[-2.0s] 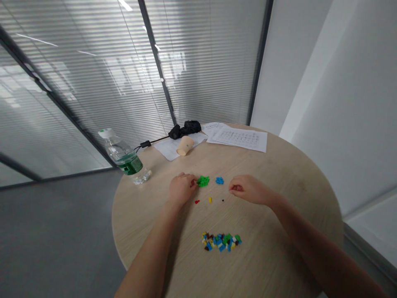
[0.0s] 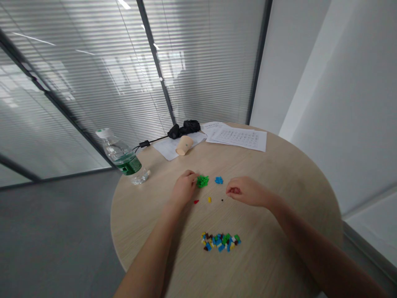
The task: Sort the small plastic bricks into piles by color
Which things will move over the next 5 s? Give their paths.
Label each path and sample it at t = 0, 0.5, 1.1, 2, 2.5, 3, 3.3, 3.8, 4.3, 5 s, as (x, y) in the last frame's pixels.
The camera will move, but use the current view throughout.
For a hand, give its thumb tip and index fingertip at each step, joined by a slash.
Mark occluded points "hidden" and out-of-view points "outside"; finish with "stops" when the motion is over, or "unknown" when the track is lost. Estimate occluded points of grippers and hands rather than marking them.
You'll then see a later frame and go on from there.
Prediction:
small green brick: hidden hidden (214, 234) (216, 201) (217, 189) hidden hidden hidden hidden hidden
left hand: (194, 182)/(201, 178) (194, 178)/(200, 175) (196, 180)/(203, 176) (206, 183)/(210, 182) (219, 188)/(217, 196) (197, 179)/(198, 180) (199, 181)/(200, 182) (200, 181)/(200, 183) (200, 182)/(200, 184) (196, 178)/(197, 179)
right hand: (230, 194)/(229, 197) (227, 196)/(227, 199) (218, 233)/(214, 236) (217, 201)/(217, 203) (220, 189)/(220, 192) (225, 183)/(221, 185) (222, 188)/(219, 190) (222, 189)/(218, 191) (224, 232)/(219, 236) (225, 239)/(220, 242)

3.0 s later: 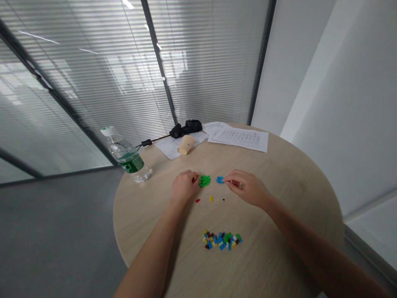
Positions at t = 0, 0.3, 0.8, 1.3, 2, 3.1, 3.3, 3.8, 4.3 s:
small brown brick: hidden hidden hidden hidden (223, 238) (219, 189) (197, 180) (184, 183) (182, 183)
left hand: (198, 178)/(199, 179) (200, 180)/(201, 182) (201, 180)/(201, 183) (201, 181)/(201, 184) (197, 177)/(198, 179) (217, 189)/(218, 190) (196, 181)/(196, 182) (181, 182)/(181, 184) (182, 178)/(182, 181)
right hand: (226, 183)/(222, 185) (224, 188)/(220, 189) (223, 189)/(219, 191) (225, 231)/(219, 235) (225, 238)/(221, 241) (220, 188)/(221, 187) (221, 187)/(220, 185) (221, 187)/(220, 186) (221, 188)/(220, 189)

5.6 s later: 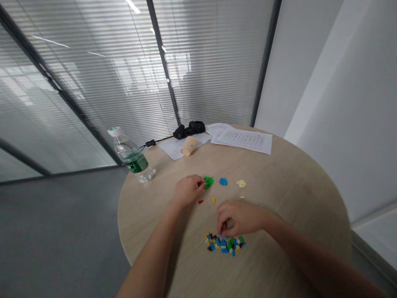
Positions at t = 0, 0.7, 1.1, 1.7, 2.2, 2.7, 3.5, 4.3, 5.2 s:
small blue brick: (221, 235) (226, 180) (222, 180) hidden hidden hidden hidden hidden hidden
small blue brick: hidden (219, 240) (219, 240) (219, 240) (219, 240) (218, 241) (229, 179) (226, 180) hidden
left hand: (202, 184)/(204, 187) (204, 184)/(205, 186) (206, 185)/(206, 187) (206, 185)/(206, 187) (209, 193)/(211, 195) stops
right hand: (223, 236)/(219, 239) (227, 180)/(227, 181) (223, 179)/(223, 181) (225, 178)/(224, 180) (217, 236)/(213, 244) (218, 241)/(215, 244) (231, 180)/(229, 180) (227, 181)/(227, 181) (216, 210)/(214, 213)

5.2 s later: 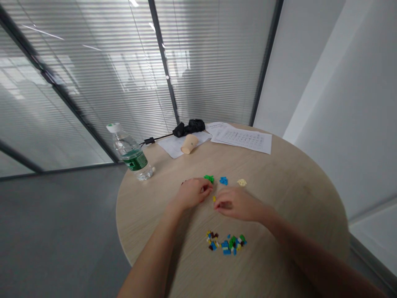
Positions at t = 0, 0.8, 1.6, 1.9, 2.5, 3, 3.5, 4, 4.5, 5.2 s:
small yellow brick: (208, 233) (209, 233) (220, 195) (218, 196) (214, 197) (215, 198) (215, 198) hidden hidden hidden
left hand: (209, 190)/(211, 191) (210, 190)/(212, 192) (215, 195)/(216, 196) (216, 196)/(218, 195) (209, 195)/(212, 197) (212, 197)/(214, 198) (212, 196)/(216, 198) (210, 196)/(213, 197) (211, 197)/(212, 199) (208, 190)/(210, 192)
right hand: (217, 209)/(214, 211) (210, 235)/(207, 236) (222, 196)/(220, 194) (219, 197)/(222, 191) (223, 191)/(221, 186) (223, 192)/(221, 189) (223, 192)/(220, 190) (223, 195)/(221, 197) (220, 199)/(218, 202) (217, 238)/(212, 240)

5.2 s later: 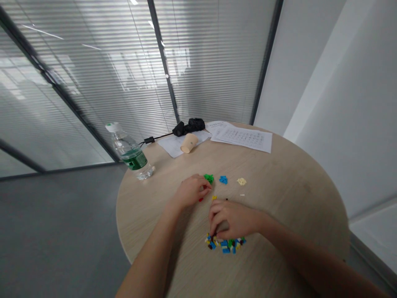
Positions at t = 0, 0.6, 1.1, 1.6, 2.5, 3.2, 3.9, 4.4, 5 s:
small brown brick: (215, 235) (213, 236) (220, 194) (202, 182) (188, 182) hidden hidden hidden hidden
small yellow brick: hidden hidden (208, 235) (208, 235) (208, 235) (208, 235) (207, 235) (216, 196) (215, 197)
left hand: (208, 189)/(210, 191) (206, 184)/(208, 186) (218, 191)/(216, 199) (202, 183)/(203, 186) (186, 180)/(186, 181) (196, 183)/(196, 184) (197, 186)/(198, 188) (199, 184)/(202, 185) (200, 185)/(203, 187)
right hand: (216, 237)/(211, 239) (214, 237)/(212, 238) (222, 194)/(224, 196) (222, 189)/(219, 193) (221, 193)/(219, 195) (218, 204)/(214, 206) (209, 235)/(207, 240) (219, 196)/(219, 198) (217, 199)/(216, 202)

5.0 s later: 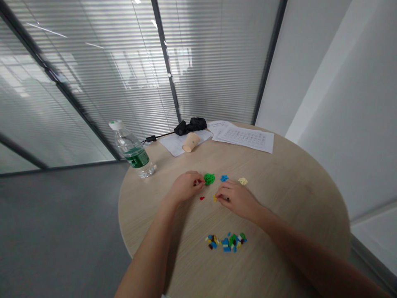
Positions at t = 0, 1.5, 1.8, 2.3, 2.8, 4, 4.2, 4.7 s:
small brown brick: (213, 237) (212, 238) (212, 238) (211, 227) (216, 191) (189, 181) (190, 182) hidden
left hand: (201, 184)/(204, 186) (202, 184)/(204, 186) (202, 184)/(204, 186) (203, 181)/(205, 184) (215, 190)/(212, 198) (186, 180)/(188, 181) (187, 179)/(187, 180) (199, 179)/(199, 182)
right hand: (218, 198)/(217, 201) (214, 239)/(212, 241) (217, 237)/(213, 241) (214, 224)/(212, 228) (221, 190)/(220, 194) (226, 187)/(221, 189) (226, 188)/(221, 190) (213, 224)/(209, 230)

